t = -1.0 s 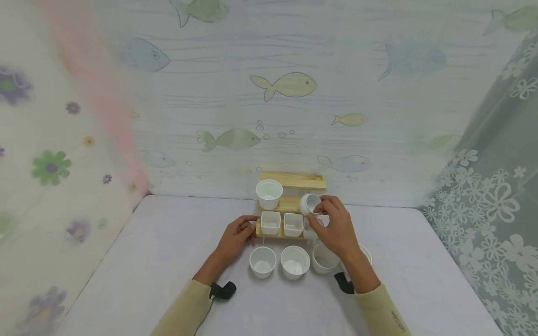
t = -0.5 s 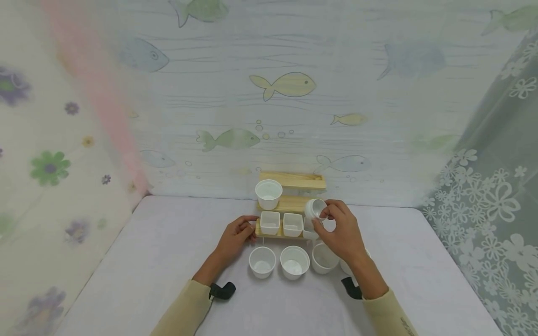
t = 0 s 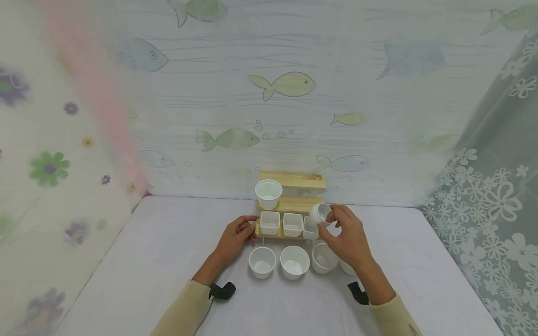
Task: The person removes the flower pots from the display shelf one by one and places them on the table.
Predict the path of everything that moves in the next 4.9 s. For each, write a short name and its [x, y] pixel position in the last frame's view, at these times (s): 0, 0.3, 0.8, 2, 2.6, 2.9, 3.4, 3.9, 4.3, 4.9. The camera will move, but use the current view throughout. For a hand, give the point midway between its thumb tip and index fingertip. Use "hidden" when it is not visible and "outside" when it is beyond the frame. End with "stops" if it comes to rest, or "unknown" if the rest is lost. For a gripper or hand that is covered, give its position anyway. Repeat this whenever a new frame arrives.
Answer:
small round white pot: [320, 214] [324, 216] [330, 215] [350, 229] [359, 233] [363, 235] [370, 237] [374, 240] [380, 241] [384, 246]
right hand: [322, 224] [325, 225] [332, 226] [349, 240] [359, 246] [362, 247] [370, 249] [375, 251] [381, 252] [383, 257]

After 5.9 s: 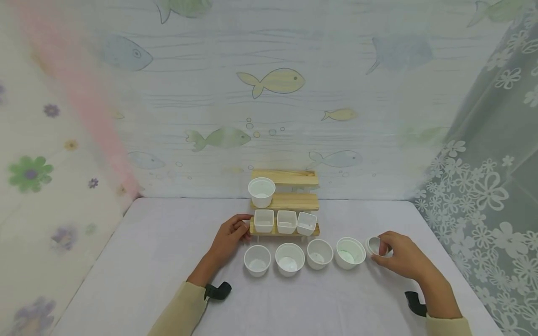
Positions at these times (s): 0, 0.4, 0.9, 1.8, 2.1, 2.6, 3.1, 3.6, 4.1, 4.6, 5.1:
left hand: [248, 220] [248, 220] [248, 220] [247, 207] stops
right hand: [374, 256] [373, 257] [372, 258] [359, 238] [357, 235] [345, 229] [336, 227] [333, 226] [326, 229] [320, 228] [313, 223]

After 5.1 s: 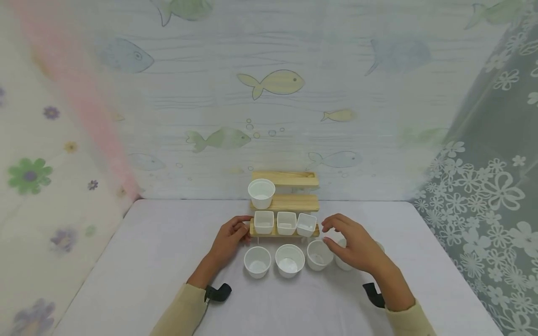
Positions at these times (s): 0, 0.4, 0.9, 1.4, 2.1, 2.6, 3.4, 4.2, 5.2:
left hand: [248, 222] [249, 227] [250, 233] [250, 233] [250, 230] [249, 229] [250, 233] [251, 235] [250, 231]
right hand: [321, 236] [320, 233] [317, 234] [310, 231] [299, 227] [295, 224] [291, 223] [285, 223] [271, 211]

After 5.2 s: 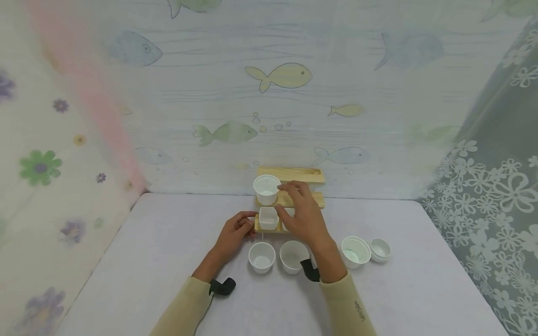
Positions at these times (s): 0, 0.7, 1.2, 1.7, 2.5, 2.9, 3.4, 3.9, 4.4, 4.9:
round white pot with a wide rim: [267, 189] [265, 183] [268, 181] [268, 177] [273, 173] [276, 177] [278, 182] [281, 186] [289, 190] [300, 196]
left hand: [253, 217] [252, 211] [252, 208] [252, 203] [252, 202] [252, 202] stops
right hand: [275, 197] [266, 193] [269, 192] [268, 189] [272, 186] [274, 189] [276, 195] [279, 200] [287, 203] [298, 208]

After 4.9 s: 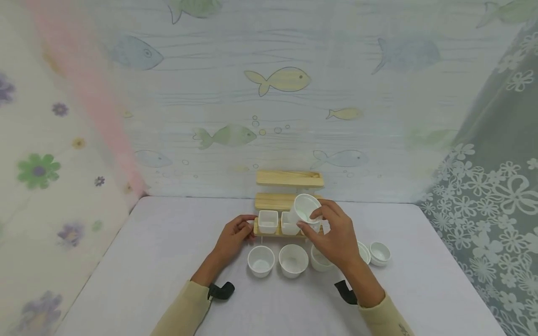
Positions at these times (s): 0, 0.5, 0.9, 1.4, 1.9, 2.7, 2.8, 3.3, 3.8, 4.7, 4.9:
round white pot with a wide rim: [305, 210] [316, 214] [329, 213] [338, 210] [355, 219] [380, 228] [385, 233] [391, 238] [414, 245] [428, 249] [428, 252]
left hand: [252, 221] [252, 221] [253, 221] [253, 218] [253, 224] [253, 229] [254, 232] [255, 232] [258, 243] stops
right hand: [304, 223] [318, 225] [327, 224] [335, 222] [353, 234] [374, 245] [378, 248] [385, 253] [407, 260] [421, 262] [422, 264]

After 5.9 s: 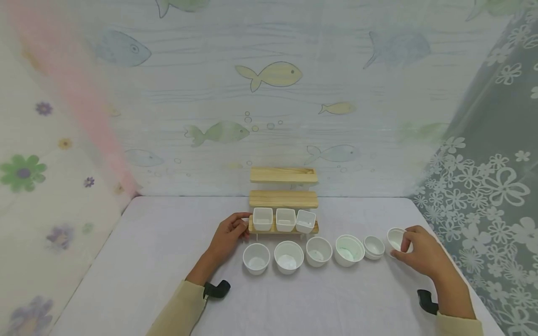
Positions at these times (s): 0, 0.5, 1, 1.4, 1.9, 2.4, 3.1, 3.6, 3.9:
right hand: [396, 253] [390, 250] [387, 242] [379, 236] [369, 232] [356, 226] [340, 222] [330, 223] [329, 227]

